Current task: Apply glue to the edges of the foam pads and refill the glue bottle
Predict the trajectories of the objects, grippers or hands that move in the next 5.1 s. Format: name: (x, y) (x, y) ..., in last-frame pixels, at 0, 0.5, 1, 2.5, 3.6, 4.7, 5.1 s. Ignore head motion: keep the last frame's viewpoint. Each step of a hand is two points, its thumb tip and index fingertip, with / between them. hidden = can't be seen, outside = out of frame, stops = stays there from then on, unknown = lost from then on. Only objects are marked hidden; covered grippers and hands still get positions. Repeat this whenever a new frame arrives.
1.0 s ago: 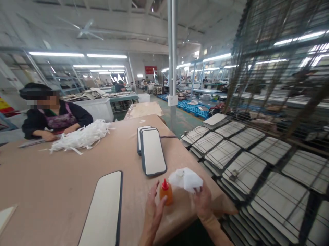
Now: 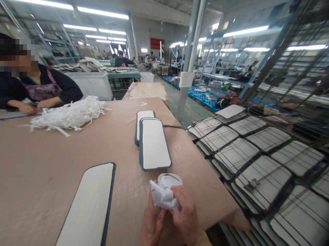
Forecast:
white cloth with dark print: (166, 193) (169, 194) (172, 198) (175, 180) (176, 182) (177, 192) (190, 187)
left hand: (163, 201)/(152, 183) (165, 200)/(152, 182) (166, 199)/(152, 181) (166, 204)/(150, 184) (166, 201)/(150, 182) (165, 200)/(146, 185) (164, 198)/(144, 184)
right hand: (176, 201)/(168, 197) (179, 193)/(174, 193) (197, 229)/(197, 203) (178, 199)/(172, 204) (170, 199)/(172, 190) (178, 185)/(182, 177) (194, 183)/(195, 179)

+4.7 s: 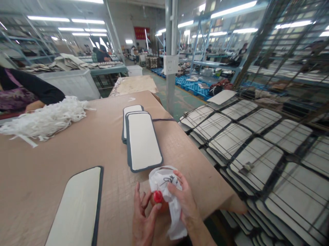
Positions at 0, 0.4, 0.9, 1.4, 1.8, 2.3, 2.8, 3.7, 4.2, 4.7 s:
white cloth with dark print: (169, 189) (181, 182) (154, 187) (157, 183) (159, 182) (173, 196) (167, 192) (184, 191) (155, 184) (157, 187)
amber glue bottle with red nozzle: (159, 202) (161, 200) (160, 210) (160, 207) (159, 200) (157, 200) (158, 198) (160, 201) (154, 202) (165, 204)
left hand: (157, 199)/(138, 185) (156, 198)/(134, 185) (156, 200)/(134, 185) (157, 197)/(136, 184) (157, 199)/(136, 188) (156, 199)/(134, 187) (156, 200)/(136, 188) (157, 199)/(136, 188) (154, 198)/(136, 194) (167, 205)/(145, 187)
right hand: (168, 182)/(174, 172) (186, 178)/(187, 172) (155, 200)/(155, 195) (158, 188)/(159, 190) (163, 181)/(164, 185) (175, 192)/(173, 191) (173, 186)/(171, 185) (180, 178)/(178, 174) (152, 192)/(152, 189) unknown

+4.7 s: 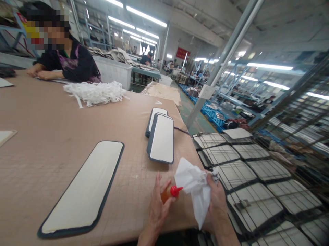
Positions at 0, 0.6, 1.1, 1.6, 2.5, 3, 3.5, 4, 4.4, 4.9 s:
white cloth with dark print: (171, 175) (173, 179) (177, 181) (177, 176) (185, 187) (187, 194) (179, 185) (183, 188) (188, 200) (191, 208)
left hand: (170, 195)/(157, 174) (167, 194)/(157, 165) (169, 189)/(156, 173) (163, 193)/(153, 178) (169, 195)/(165, 182) (169, 195)/(165, 182) (172, 197)/(163, 180) (169, 198)/(169, 180) (173, 202)/(168, 181) (179, 208)/(167, 180)

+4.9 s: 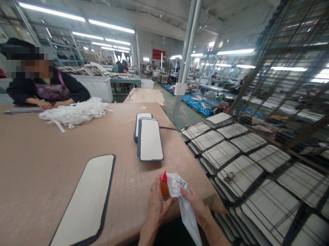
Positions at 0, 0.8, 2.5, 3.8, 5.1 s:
white cloth with dark print: (181, 191) (180, 194) (172, 171) stops
left hand: (173, 196)/(160, 175) (173, 195)/(158, 174) (164, 185)/(166, 176) stops
right hand: (181, 186)/(177, 187) (174, 194)/(175, 191) (171, 179)/(171, 176) (171, 175)/(171, 174) (170, 178)/(168, 177)

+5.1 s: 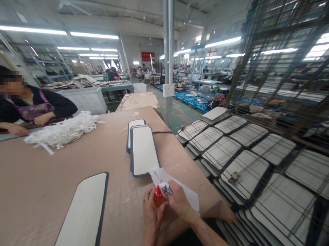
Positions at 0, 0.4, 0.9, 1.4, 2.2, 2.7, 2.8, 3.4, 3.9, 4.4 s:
white cloth with dark print: (167, 184) (179, 179) (162, 184) (161, 184) (167, 190) (184, 192) (177, 195) (170, 192) (179, 198) (173, 195)
amber glue bottle with red nozzle: (159, 197) (158, 200) (157, 201) (157, 203) (160, 203) (163, 204) (164, 205) (162, 205) (163, 207) (164, 202)
left hand: (163, 200)/(158, 187) (162, 204)/(158, 189) (162, 205)/(158, 189) (159, 209)/(150, 187) (161, 210)/(145, 191) (164, 210)/(155, 194) (164, 208)/(156, 194) (164, 209)/(156, 194) (161, 207)/(158, 195) (164, 209)/(160, 195)
right hand: (167, 193)/(164, 191) (175, 176)/(175, 177) (159, 190)/(162, 193) (164, 193)/(161, 192) (164, 190)/(167, 189) (181, 189)/(183, 187) (175, 197)/(178, 194) (170, 202)/(168, 194) (179, 195)/(180, 192) (165, 205)/(169, 193)

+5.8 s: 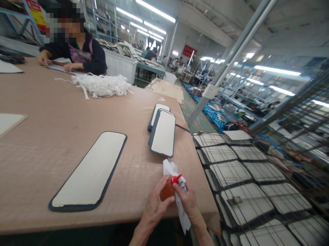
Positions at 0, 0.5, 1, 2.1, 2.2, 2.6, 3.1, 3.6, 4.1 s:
white cloth with dark print: (180, 187) (181, 191) (182, 197) (184, 182) (186, 181) (183, 178) (183, 175) stops
amber glue bottle with red nozzle: (169, 189) (170, 186) (174, 187) (175, 184) (175, 183) (173, 185) (175, 183) stops
left hand: (171, 197)/(169, 176) (158, 189)/(159, 175) (166, 193)/(176, 181) (161, 194)/(172, 178) (162, 190)/(171, 179) (162, 185)/(172, 178) (173, 180)/(173, 179) (168, 183)/(173, 173) (170, 185)/(173, 178)
right hand: (175, 184)/(176, 179) (177, 186)/(178, 177) (180, 187)/(178, 180) (171, 191)/(178, 173) (170, 187)/(176, 173) stops

